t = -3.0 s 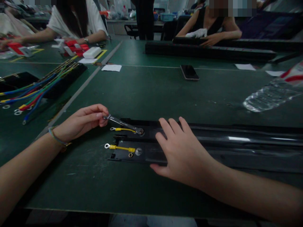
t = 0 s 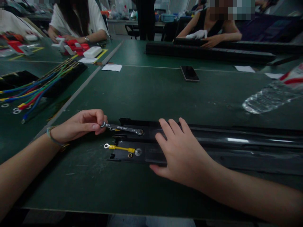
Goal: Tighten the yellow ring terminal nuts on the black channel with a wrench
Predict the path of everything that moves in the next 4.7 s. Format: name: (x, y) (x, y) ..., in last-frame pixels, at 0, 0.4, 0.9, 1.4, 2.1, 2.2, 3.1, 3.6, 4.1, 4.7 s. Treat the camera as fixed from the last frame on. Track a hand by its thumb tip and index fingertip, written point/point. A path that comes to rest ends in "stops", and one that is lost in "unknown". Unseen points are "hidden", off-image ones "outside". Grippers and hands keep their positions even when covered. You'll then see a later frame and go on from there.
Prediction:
left hand: (101, 125)/(99, 127) (105, 119)/(108, 117) (103, 119)/(106, 118) (98, 124)/(96, 130) (97, 124)/(99, 127) (98, 123)/(100, 126) (103, 119)/(106, 119) (103, 120)/(106, 120) stops

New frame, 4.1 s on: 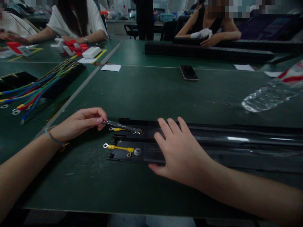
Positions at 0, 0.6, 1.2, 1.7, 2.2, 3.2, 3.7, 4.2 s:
left hand: (103, 121)/(105, 121) (103, 121)/(105, 122) (104, 121)/(105, 122) (104, 121)/(106, 123) (104, 121)/(106, 123) (104, 121)/(106, 123) (104, 121)/(106, 123) (99, 131)/(100, 130)

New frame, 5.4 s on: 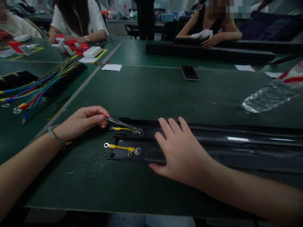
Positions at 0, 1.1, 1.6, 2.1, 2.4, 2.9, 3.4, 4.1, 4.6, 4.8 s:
silver combination wrench: (124, 125) (119, 130) (123, 124) (119, 133) (119, 130) (123, 123) (118, 132) (122, 124) (120, 128) (119, 132)
left hand: (105, 118)/(109, 117) (96, 126)/(99, 132) (99, 120)/(109, 114) (89, 129)/(97, 136) (94, 125)/(99, 131) (98, 121)/(111, 112) (87, 130)/(97, 135) (91, 123)/(109, 114) (90, 125)/(104, 123) (89, 129)/(100, 132)

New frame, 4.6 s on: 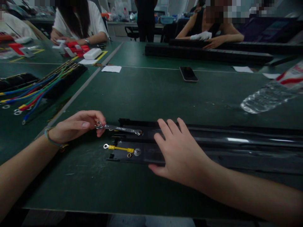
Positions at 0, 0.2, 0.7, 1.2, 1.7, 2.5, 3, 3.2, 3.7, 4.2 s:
silver combination wrench: (119, 129) (118, 133) (119, 130) (122, 123) (122, 126) (106, 114) (131, 124) (141, 132) (174, 142) (189, 142)
left hand: (90, 126)/(104, 124) (89, 130)/(100, 133) (88, 127)/(102, 128) (91, 118)/(111, 113) (103, 118)/(108, 118) (81, 108)/(80, 109) (106, 120)/(102, 121) (125, 129)/(120, 129) (127, 148)/(129, 154) (129, 156)/(131, 160)
right hand: (149, 164)/(156, 137) (149, 164)/(156, 137) (149, 164)/(156, 138) (149, 164)/(156, 138) (149, 164)/(156, 137) (147, 166)/(154, 137) (148, 152)/(149, 120) (145, 154)/(142, 126) (165, 149)/(178, 158) (171, 139)/(186, 158)

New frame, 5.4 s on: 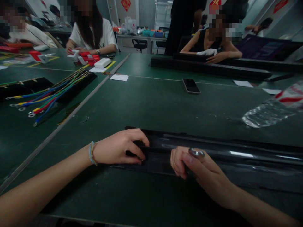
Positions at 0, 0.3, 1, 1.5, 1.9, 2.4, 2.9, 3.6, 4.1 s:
silver combination wrench: (195, 158) (195, 158) (193, 163) (193, 163) (193, 163) (193, 162) (185, 160) (175, 156) (144, 160)
left hand: (142, 162)/(145, 163) (143, 164)/(147, 158) (137, 161)/(140, 153) (137, 156)/(139, 152) (137, 157)/(137, 152) (137, 155)/(137, 151) (135, 153)/(137, 152) (140, 154)/(139, 151) (140, 155)/(143, 148)
right hand: (182, 153)/(185, 176) (182, 153)/(184, 176) (180, 156)/(185, 178) (179, 156)/(184, 177) (179, 156)/(184, 178) (179, 157)/(183, 179) (176, 160)/(182, 179) (173, 160)/(171, 176) (148, 166)/(141, 162)

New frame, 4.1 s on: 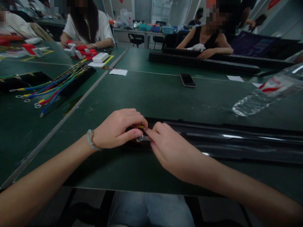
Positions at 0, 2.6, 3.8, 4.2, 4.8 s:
silver combination wrench: (148, 138) hidden (128, 143) (128, 135) (125, 142)
right hand: (152, 143)/(145, 142) (162, 134)/(158, 134) stops

